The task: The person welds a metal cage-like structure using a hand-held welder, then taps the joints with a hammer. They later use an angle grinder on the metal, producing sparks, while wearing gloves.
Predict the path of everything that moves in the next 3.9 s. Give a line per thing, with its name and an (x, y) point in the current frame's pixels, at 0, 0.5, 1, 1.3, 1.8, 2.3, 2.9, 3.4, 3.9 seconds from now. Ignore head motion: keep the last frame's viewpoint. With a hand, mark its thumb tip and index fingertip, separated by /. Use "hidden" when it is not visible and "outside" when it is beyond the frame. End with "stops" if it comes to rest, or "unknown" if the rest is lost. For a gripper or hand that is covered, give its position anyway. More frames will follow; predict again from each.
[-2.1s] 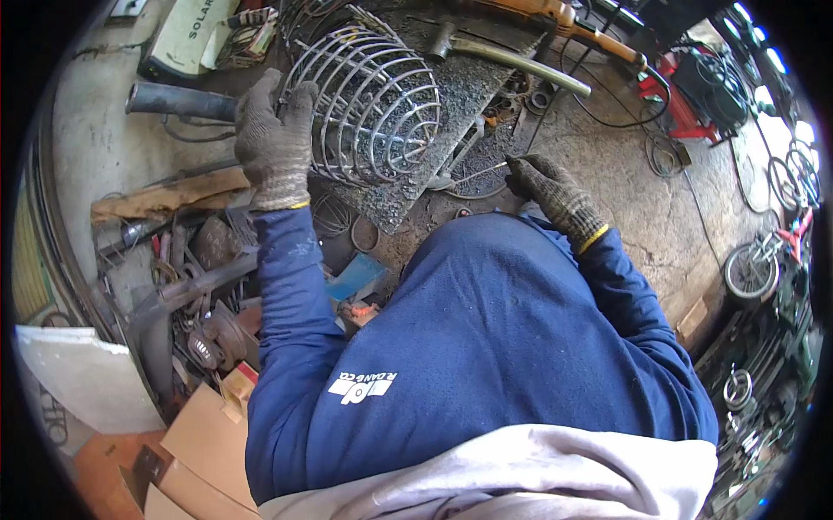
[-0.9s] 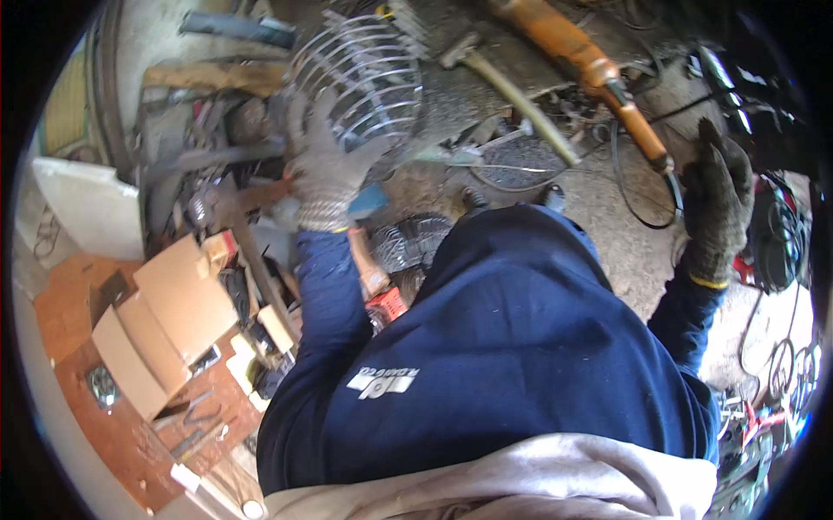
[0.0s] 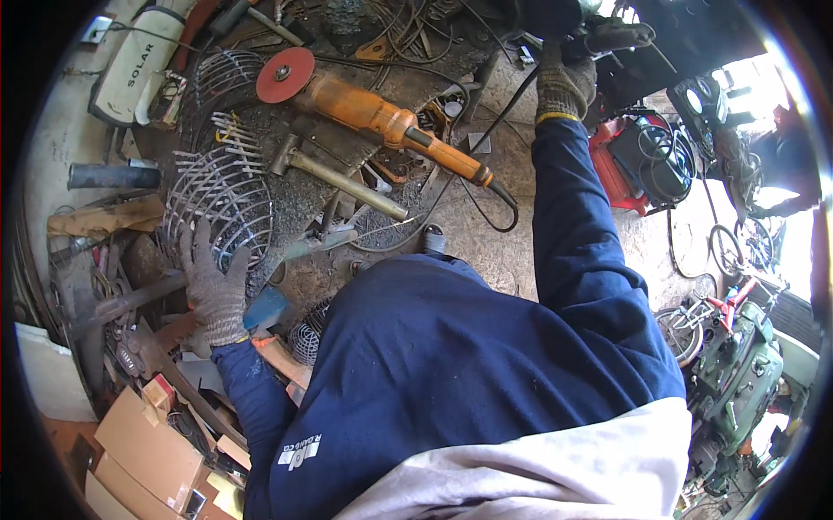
dome-shaped metal wire cage: (219, 214) (217, 221) (213, 220) (219, 231) (228, 226) (231, 225) (230, 229) (233, 235) (229, 221)
welding electrode holder with cable: (609, 38) (650, 88) (613, 304) (458, 331) (336, 280) (321, 276) (310, 275) (310, 276) (319, 276)
left hand: (245, 251)/(205, 219) (250, 256)/(209, 217) (252, 249)/(210, 215) (256, 248)/(203, 210) (262, 247)/(208, 208) (262, 255)/(208, 207) (254, 246)/(204, 207) (225, 247)/(209, 219) (204, 240)/(189, 230)
right hand: (550, 39)/(572, 51) (638, 102)/(646, 102) (552, 306)/(617, 266) (446, 344)/(483, 308) (345, 302)/(351, 267) (334, 305)/(333, 268) (325, 301)/(324, 266) (325, 301)/(326, 267) (330, 292)/(328, 274)

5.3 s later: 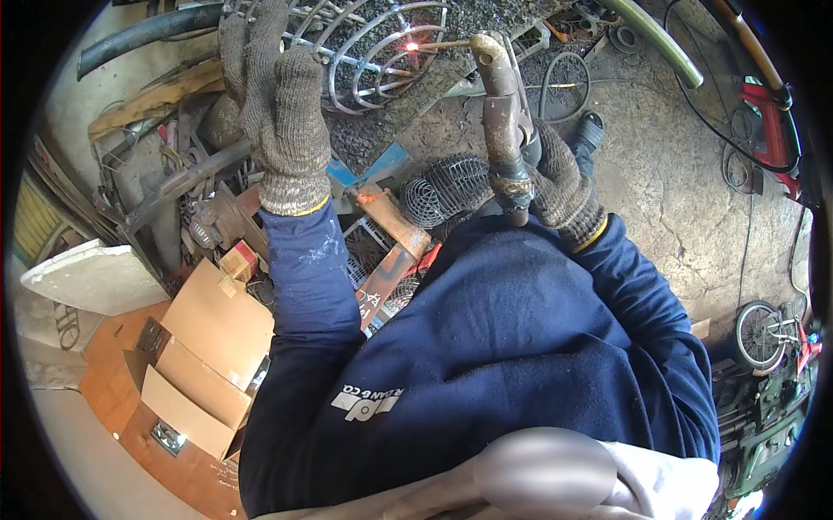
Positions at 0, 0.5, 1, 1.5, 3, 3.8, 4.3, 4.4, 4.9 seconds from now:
welding electrode holder with cable: (504, 127) (511, 143) (526, 120) (501, 126) (550, 139) (540, 149) (506, 124) (506, 124) (498, 118)
left hand: (310, 58)/(293, 14) (292, 68)/(275, 38) (314, 75)/(303, 45) (302, 36)/(286, 8) outside (210, 81)/(238, 57) (218, 68)/(249, 45) stops
right hand: (501, 167)/(503, 121) (518, 152)/(503, 126) (510, 166)/(515, 115) (500, 165)/(501, 121) (547, 179)/(551, 137) (524, 197)/(558, 133) (513, 170)/(530, 108) (514, 167)/(529, 106) (508, 165)/(526, 101)

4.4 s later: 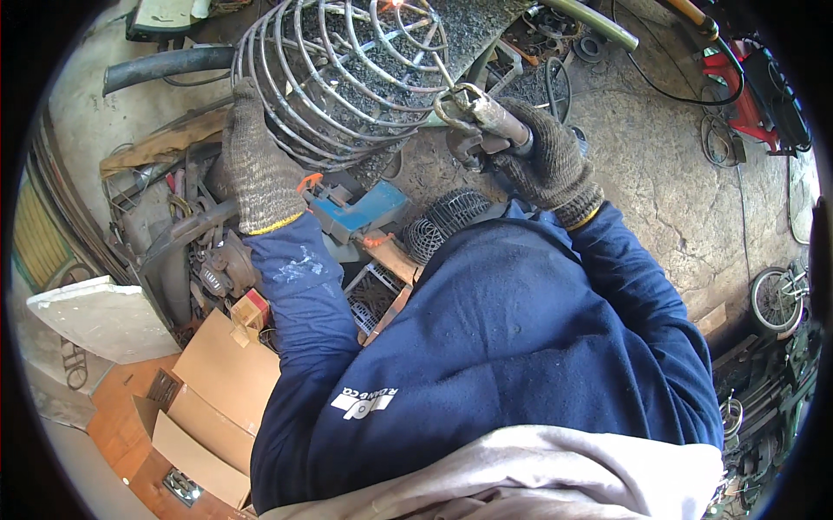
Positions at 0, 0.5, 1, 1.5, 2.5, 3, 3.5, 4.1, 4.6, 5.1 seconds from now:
welding electrode holder with cable: (483, 123) (475, 120) (480, 130) (486, 115) (490, 110) (492, 108) (474, 118) (471, 113) (474, 112) (490, 120)
left hand: (237, 92)/(258, 79) (237, 91)/(259, 79) (236, 95)/(263, 81) (215, 124)/(255, 84) unknown
right hand: (497, 161)/(498, 104) (491, 160)/(495, 101) (484, 146)/(478, 112) (498, 149)/(504, 95) (487, 147)/(482, 100) (494, 149)/(495, 100) (486, 157)/(491, 103) (480, 157)/(482, 100) (485, 149)/(495, 96) (491, 159)/(499, 110)

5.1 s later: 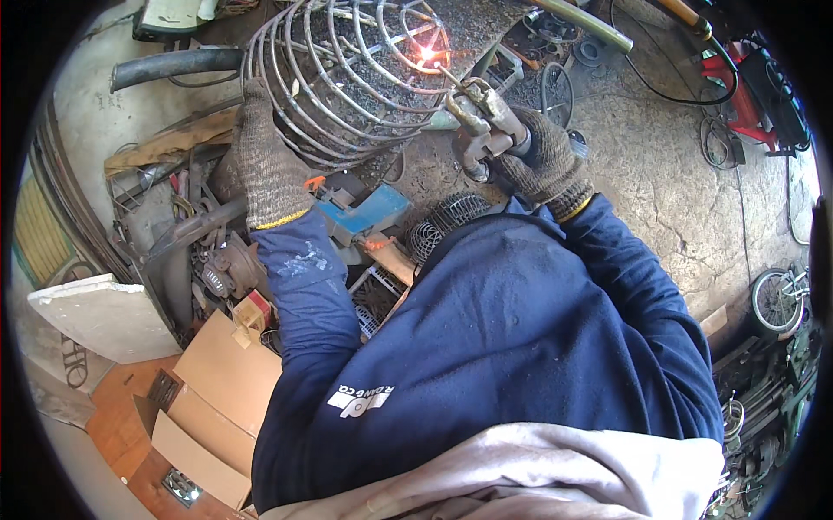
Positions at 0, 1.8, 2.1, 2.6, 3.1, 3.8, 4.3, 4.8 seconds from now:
dome-shaped metal wire cage: (346, 81) hidden (355, 71) (344, 75) (345, 82) (346, 73) (289, 78) (343, 88)
welding electrode holder with cable: (485, 123) (503, 117) (631, 124) hidden hidden hidden hidden hidden
right hand: (487, 161)/(495, 114) (502, 150)/(513, 108) (602, 157)/(622, 128) unknown

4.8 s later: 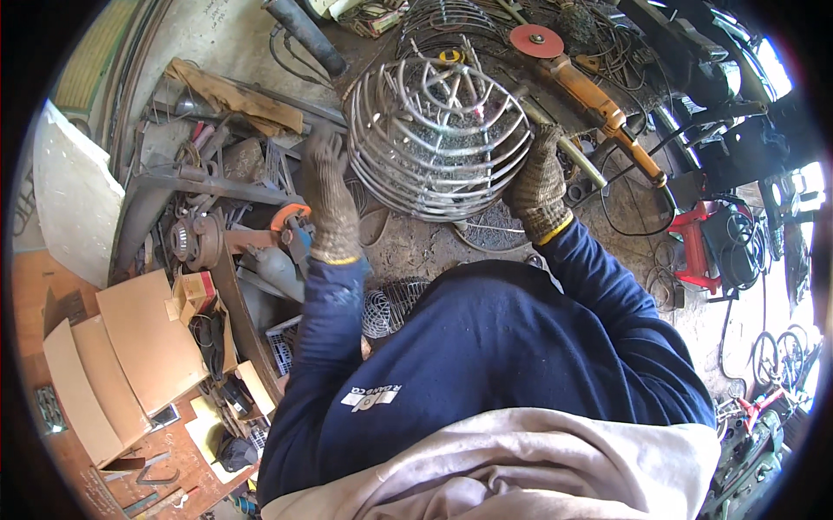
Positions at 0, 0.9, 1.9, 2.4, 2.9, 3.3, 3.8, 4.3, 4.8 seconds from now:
dome-shaped metal wire cage: (440, 138) (393, 191) (446, 188) (458, 190) (454, 187) (410, 149) (417, 145) (412, 141) (416, 134)
metal-handled hammer: (560, 140) (543, 118) (535, 136) (540, 137) (535, 131) (506, 149) (496, 152) (495, 153) (532, 157)
left hand: (321, 148)/(331, 125) (321, 199)/(321, 197) (349, 194)/(355, 176) (379, 187)/(382, 172) (382, 189)/(376, 188) (344, 179)/(338, 179) (346, 179)/(331, 171) (342, 176)/(324, 168) (337, 166)/(323, 165)
right hand: (554, 128)/(500, 118) (532, 122)/(548, 107) (529, 123)/(519, 110) (537, 121)/(518, 118) (522, 119)/(517, 107) (505, 142)/(478, 151) (513, 136)/(484, 143) (509, 159)/(495, 129) (502, 164)/(512, 119)

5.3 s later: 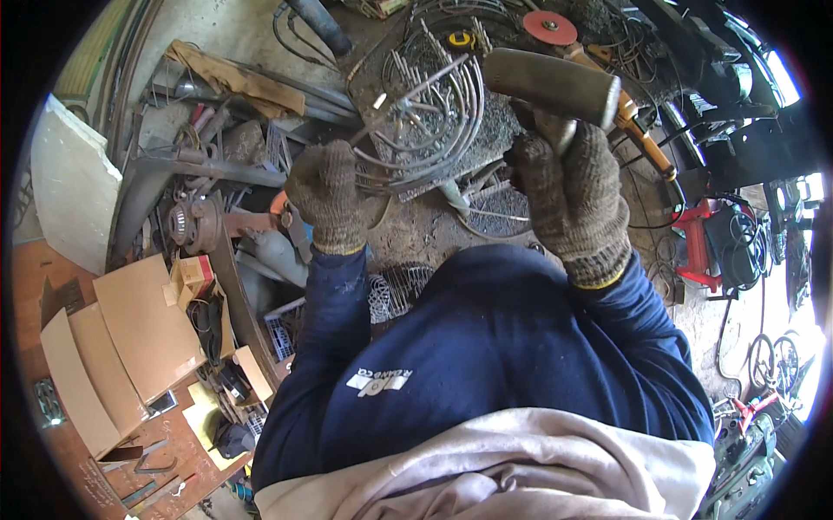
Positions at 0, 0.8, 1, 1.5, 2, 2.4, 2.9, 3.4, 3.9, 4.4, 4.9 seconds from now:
dome-shaped metal wire cage: (419, 123) (425, 130) (421, 140) (430, 144) (420, 139) (432, 150) (442, 148) (437, 150) (432, 143) (430, 145) (424, 144)
metal-handled hammer: (552, 135) (559, 144) (563, 155) (594, 182) (541, 159) (496, 193) (513, 184) (517, 190) (511, 215) (487, 186) (520, 183)
left hand: (343, 159)/(335, 158) (342, 161)/(337, 155) (325, 147)/(336, 154) (350, 159)/(342, 161) (349, 161)/(339, 166) (396, 140)/(368, 160) (403, 134)/(378, 156) (398, 123)/(380, 144) (350, 130)/(351, 125) (415, 138)/(375, 153) (412, 131)/(370, 158)
right hand: (528, 146)/(539, 99) (533, 161)/(538, 112) (544, 166)/(544, 127) (539, 187)/(550, 136) (523, 171)/(531, 124) (480, 213)/(485, 166) (501, 200)/(494, 161) (497, 209)/(501, 151) (501, 237)/(497, 191) (480, 211)/(480, 168) (489, 216)/(499, 153)

